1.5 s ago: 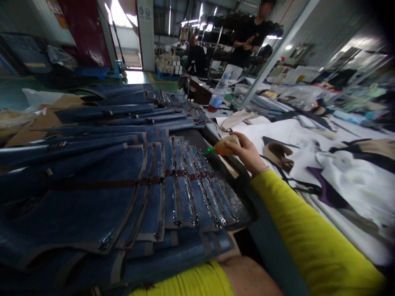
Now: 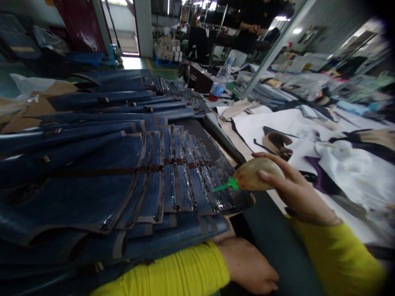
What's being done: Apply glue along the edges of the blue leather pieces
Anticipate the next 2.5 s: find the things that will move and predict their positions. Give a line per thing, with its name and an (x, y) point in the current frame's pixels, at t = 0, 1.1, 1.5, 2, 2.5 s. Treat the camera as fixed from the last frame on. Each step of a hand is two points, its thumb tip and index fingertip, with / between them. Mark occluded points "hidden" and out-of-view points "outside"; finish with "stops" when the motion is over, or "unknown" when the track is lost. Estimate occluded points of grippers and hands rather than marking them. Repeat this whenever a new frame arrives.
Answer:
glue squeeze bottle with green nozzle: (257, 175) (254, 174) (227, 186) (214, 162) (223, 160)
left hand: (278, 294)/(265, 284) (278, 292)/(276, 283) stops
right hand: (259, 173)/(254, 157) (263, 173)/(252, 154) (229, 192)/(228, 165) (215, 167)/(218, 147) (222, 164)/(224, 145)

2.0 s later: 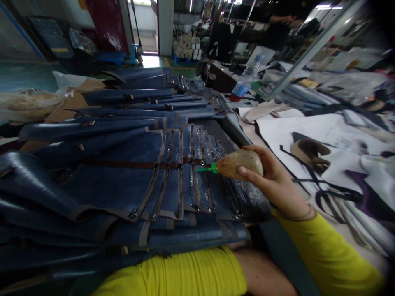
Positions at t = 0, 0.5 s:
glue squeeze bottle with green nozzle: (239, 165) (250, 165)
right hand: (240, 171)/(244, 151) (249, 169)/(252, 149)

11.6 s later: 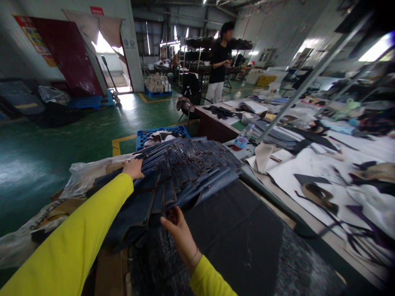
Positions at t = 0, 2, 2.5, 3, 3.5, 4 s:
stack of blue leather pieces: hidden (153, 192) (149, 196) (151, 198) (140, 193) (140, 193)
right hand: (163, 217)/(171, 204) (190, 187)/(191, 188) (191, 189)/(191, 190) (191, 186)/(190, 189) (189, 215)/(188, 218) (201, 260)/(199, 258)

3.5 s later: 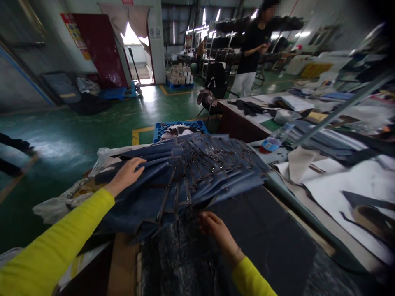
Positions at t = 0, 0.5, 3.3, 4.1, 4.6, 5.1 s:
left hand: (143, 167)/(146, 161) (114, 234)/(124, 218) unknown
right hand: (202, 214)/(201, 216) (211, 261)/(208, 258) unknown

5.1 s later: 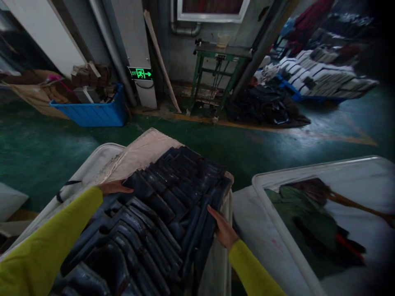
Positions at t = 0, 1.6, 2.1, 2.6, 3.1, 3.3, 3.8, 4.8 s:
stack of blue leather pieces: (170, 201) (212, 222) hidden hidden hidden hidden hidden hidden
right hand: (207, 213)/(203, 206) (240, 264)/(235, 238) unknown

